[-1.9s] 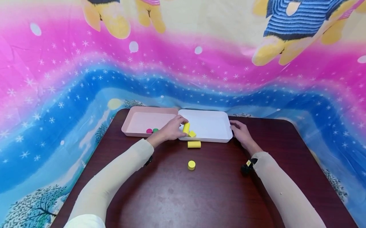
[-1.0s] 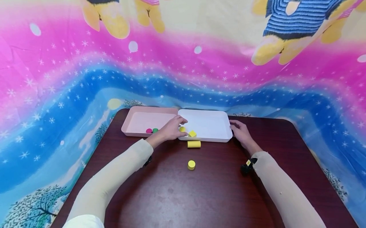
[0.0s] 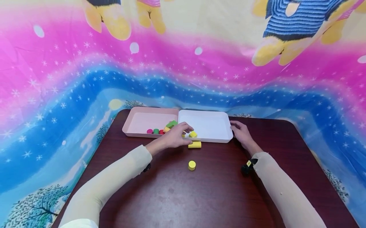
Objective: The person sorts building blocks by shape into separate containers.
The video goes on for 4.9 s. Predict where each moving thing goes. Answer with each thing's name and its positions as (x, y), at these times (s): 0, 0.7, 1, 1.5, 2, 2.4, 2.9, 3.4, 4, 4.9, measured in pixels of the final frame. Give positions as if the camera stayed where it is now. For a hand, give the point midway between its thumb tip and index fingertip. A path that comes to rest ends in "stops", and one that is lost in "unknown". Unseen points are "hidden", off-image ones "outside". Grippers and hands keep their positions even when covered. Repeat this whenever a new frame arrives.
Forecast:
long yellow cylinder block: (195, 145) (195, 145) (195, 145) (195, 145) (197, 147) (198, 148) (198, 149) (197, 148) (197, 148) (192, 131)
left hand: (194, 137) (195, 142) (196, 144) (196, 147) (197, 150) (197, 150) (197, 151) (195, 149) (195, 147) (191, 132)

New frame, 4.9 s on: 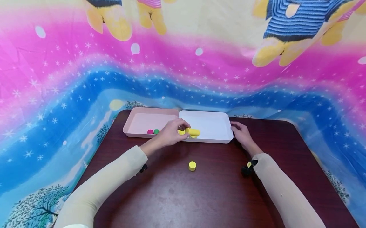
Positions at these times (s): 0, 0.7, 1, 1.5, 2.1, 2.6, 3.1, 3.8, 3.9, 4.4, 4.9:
long yellow cylinder block: (193, 132) (188, 127) (189, 124) (189, 124) (189, 127) stops
left hand: (191, 132) (187, 127) (188, 125) (189, 124) (189, 128) (189, 129) (190, 129) (193, 134) (193, 135) (195, 140) (196, 148)

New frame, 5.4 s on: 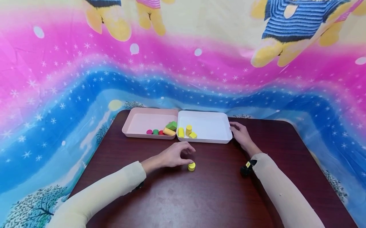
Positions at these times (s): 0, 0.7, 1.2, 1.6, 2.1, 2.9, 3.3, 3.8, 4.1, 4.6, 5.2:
short yellow cylinder block: (192, 167) (192, 167) (192, 165) (192, 166) (192, 164) (196, 148) (196, 141) (197, 133) (198, 131) (199, 132) (204, 136)
left hand: (195, 158) (196, 164) (196, 166) (196, 168) (197, 167) (200, 150) (201, 143) (203, 135) (203, 133) stops

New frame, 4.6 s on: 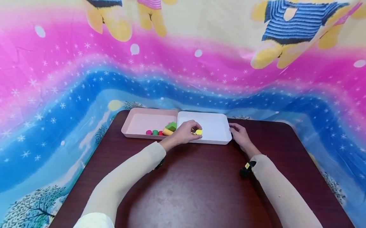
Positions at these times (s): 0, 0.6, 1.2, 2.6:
left hand: (204, 134) (204, 133) (202, 133) (196, 124)

